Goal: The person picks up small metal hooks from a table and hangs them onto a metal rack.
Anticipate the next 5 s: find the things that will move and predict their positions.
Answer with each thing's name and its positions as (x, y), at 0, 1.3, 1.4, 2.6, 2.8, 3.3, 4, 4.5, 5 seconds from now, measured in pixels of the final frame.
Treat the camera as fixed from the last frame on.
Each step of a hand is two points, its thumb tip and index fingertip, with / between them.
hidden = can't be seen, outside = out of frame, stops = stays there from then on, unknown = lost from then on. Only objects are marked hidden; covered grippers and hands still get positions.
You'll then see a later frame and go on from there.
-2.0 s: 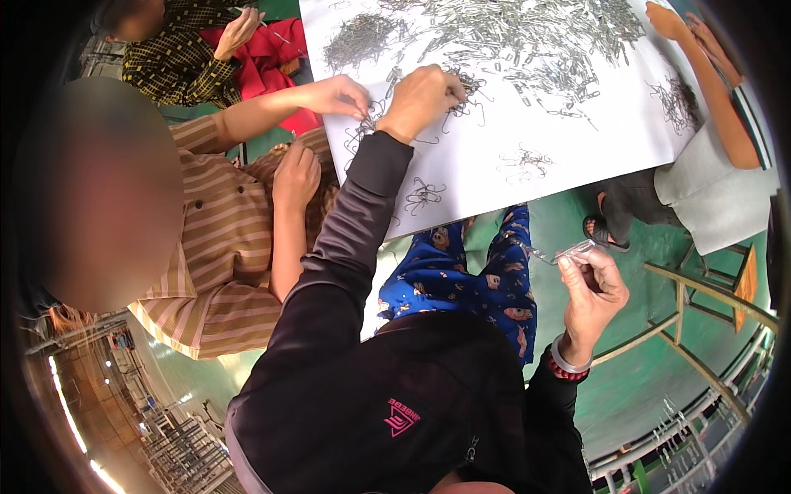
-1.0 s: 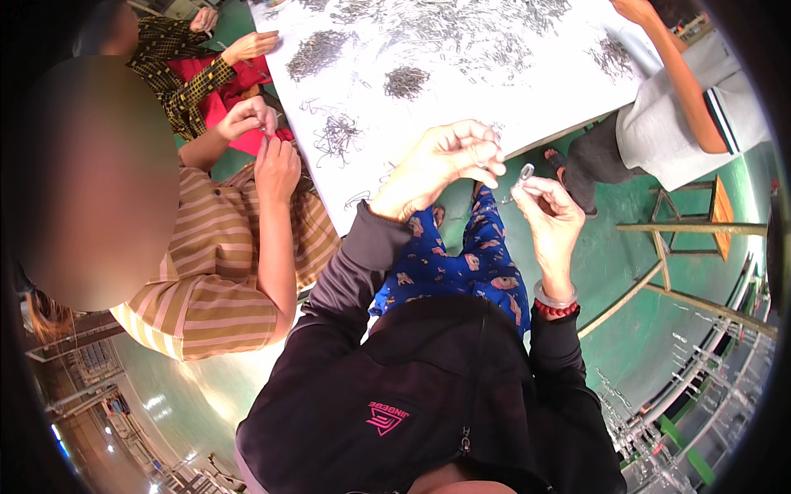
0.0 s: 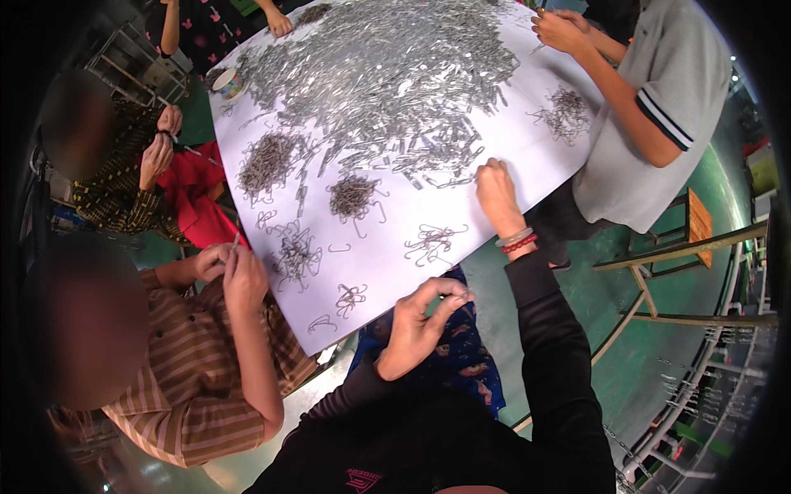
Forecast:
chain of metal clips and hooks: (465, 301) (445, 311) (450, 309) (446, 301) (438, 300) (444, 295) (443, 310) (461, 311) (463, 305)
left hand: (456, 296)/(457, 295) (369, 205)/(353, 181) (361, 200)/(348, 186) (355, 218)/(345, 213) (320, 204)/(315, 199) (426, 296)/(430, 278) (437, 307)/(437, 300) (453, 313)/(453, 307) (450, 321)/(446, 312)
right hand: (485, 181)/(481, 177) (450, 319)/(457, 305) (454, 317)/(462, 303) (451, 305)/(459, 289) (448, 296)/(454, 274) (451, 299)/(457, 274) (486, 211)/(481, 204) (462, 215)/(466, 206) (468, 304)/(475, 293)

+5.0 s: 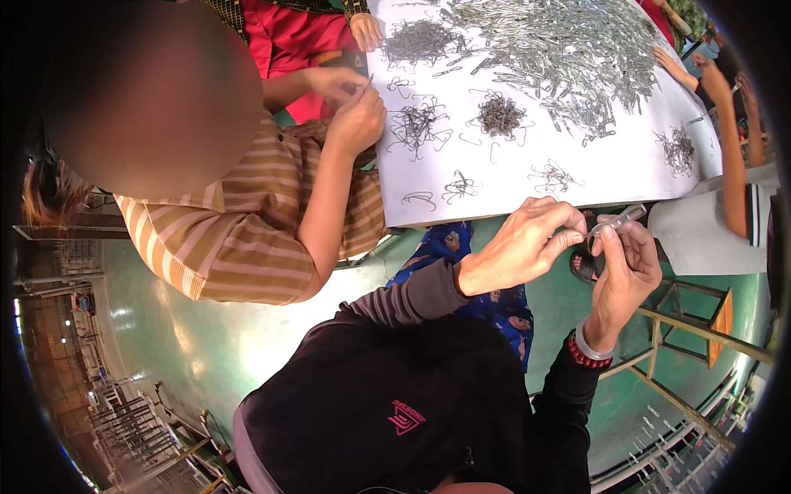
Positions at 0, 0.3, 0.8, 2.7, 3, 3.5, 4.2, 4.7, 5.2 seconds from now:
chain of metal clips and hooks: (598, 228) (581, 233) (603, 205) outside outside outside hidden hidden hidden
left hand: (578, 239)/(576, 230) (512, 167)/(515, 155) (473, 109)/(470, 106) (576, 264)/(577, 267) (552, 240)/(553, 241) (547, 227)/(549, 225) (550, 238)/(549, 244) (566, 272)/(577, 265) (502, 174)/(500, 168)
right hand: (607, 228)/(617, 221) (590, 232)/(602, 228) (626, 197)/(632, 177) unknown

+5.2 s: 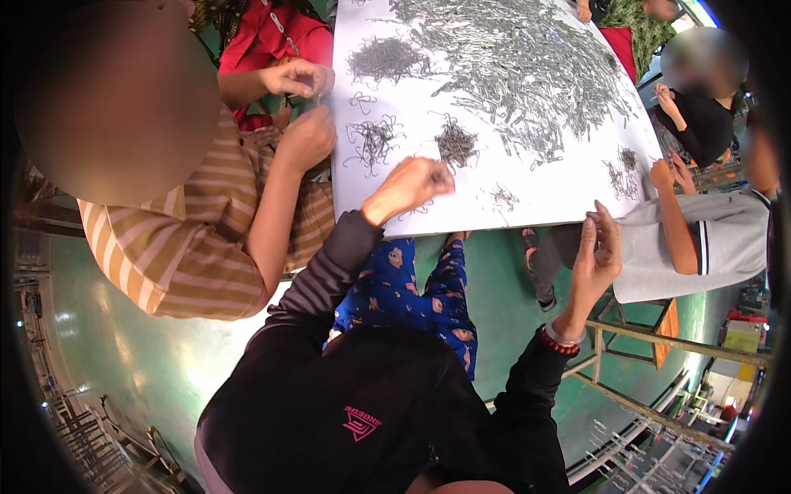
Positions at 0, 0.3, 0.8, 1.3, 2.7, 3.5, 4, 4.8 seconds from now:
chain of metal clips and hooks: hidden hidden hidden (472, 166) (505, 264) (546, 248) (559, 259) (549, 264)
left hand: (453, 192)/(451, 186) (477, 147)/(477, 144) (457, 116)/(465, 110) (489, 166)/(488, 162) (506, 263)/(507, 261) (518, 258)/(518, 252) (414, 128)/(410, 128) (455, 170)/(465, 164)
right hand: (593, 221)/(598, 207) (599, 245)/(599, 237) (529, 158)/(526, 154) (524, 175)/(522, 166) (527, 156)/(534, 148) (543, 254)/(551, 246) (567, 263)/(577, 256) (540, 271)/(550, 265)

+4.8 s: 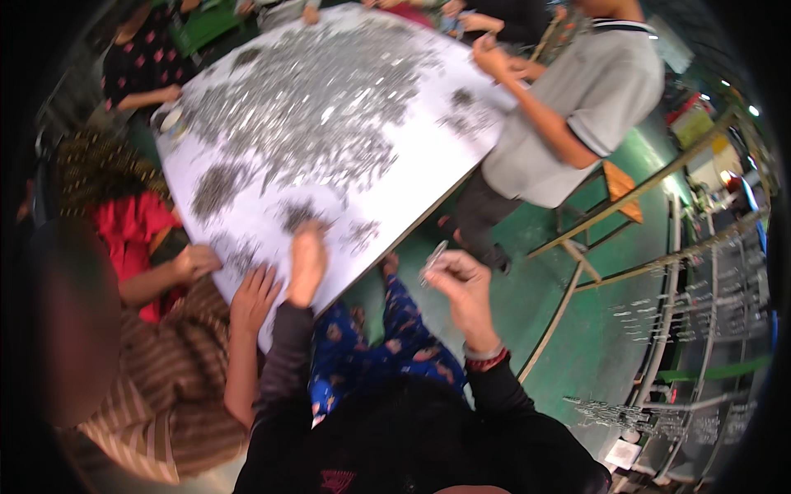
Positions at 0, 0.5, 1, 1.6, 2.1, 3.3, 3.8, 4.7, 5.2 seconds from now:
chain of metal clips and hooks: (433, 262) (424, 263) (431, 260) (410, 284) (409, 255) (408, 247) (434, 272) (431, 278) (421, 288)
left hand: (319, 239)/(324, 228) (417, 256)/(418, 252) (424, 258)/(422, 254) (410, 284)/(407, 281) (404, 277)/(402, 274) (300, 211)/(293, 208) (289, 200)/(280, 189) (306, 226)/(306, 222) (314, 235)/(311, 230)
right hand: (429, 273)/(435, 261) (422, 271)/(426, 260) (436, 268)/(438, 253) (387, 169)/(386, 171) (413, 254)/(413, 247) (407, 255)/(408, 249) (433, 279)/(436, 272) (428, 288)/(432, 280) (418, 298)/(422, 289)

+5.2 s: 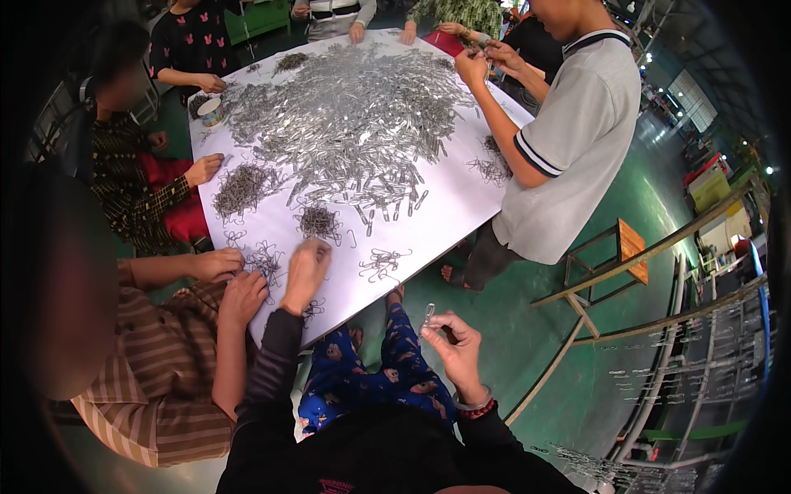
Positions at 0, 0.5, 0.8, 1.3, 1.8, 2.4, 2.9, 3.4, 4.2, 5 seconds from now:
chain of metal clips and hooks: (426, 322) (430, 314) (426, 315) (439, 314) (441, 328) (426, 327) (421, 306) (443, 296) (432, 296) (423, 324)
left hand: (329, 255)/(326, 250) (422, 319)/(419, 311) (417, 311)/(418, 304) (429, 316)/(429, 310) (440, 330)/(439, 323) (422, 326)/(421, 320) (418, 311)/(415, 306) (432, 308)/(430, 301) (301, 248)/(303, 241) (348, 263)/(344, 258)
right hand: (422, 331)/(427, 323) (422, 328)/(427, 318) (419, 326)/(424, 318) (427, 326)/(434, 321) (444, 215)/(440, 213) (431, 217)/(431, 211) (440, 268)/(437, 259) (461, 295)/(460, 292) (447, 289)/(445, 277) (433, 317)/(434, 302)

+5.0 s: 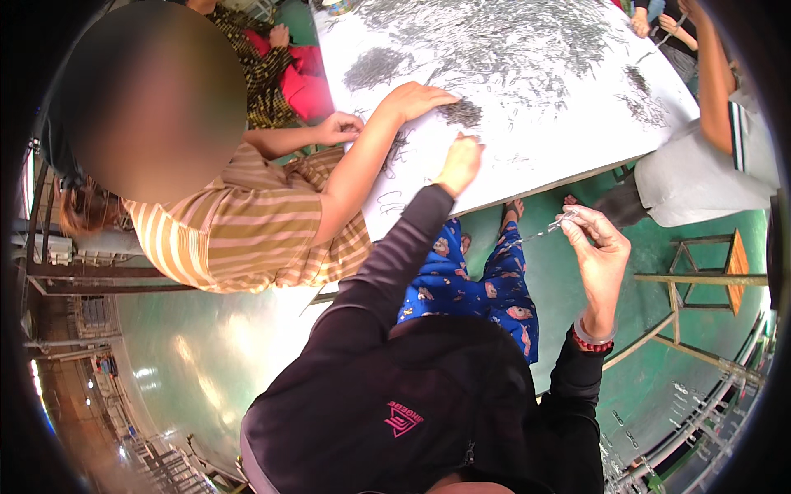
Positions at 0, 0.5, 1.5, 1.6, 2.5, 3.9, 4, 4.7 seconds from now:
chain of metal clips and hooks: (551, 227) (557, 242) (543, 211) (538, 214) (528, 224) (534, 204) stops
left hand: (481, 155)/(478, 150) (518, 190)/(520, 179) (464, 92)/(456, 87) (464, 86)/(455, 81) (457, 153)/(457, 150) (528, 210)/(531, 200) (529, 208)/(531, 199) (538, 201)/(540, 196)
right hand: (564, 223)/(568, 207) (564, 245)/(571, 231) (553, 214)/(561, 201) (552, 212)/(557, 200) (534, 223)/(539, 211) (555, 205)/(557, 191) (569, 196)/(565, 186) (556, 137)/(557, 136)

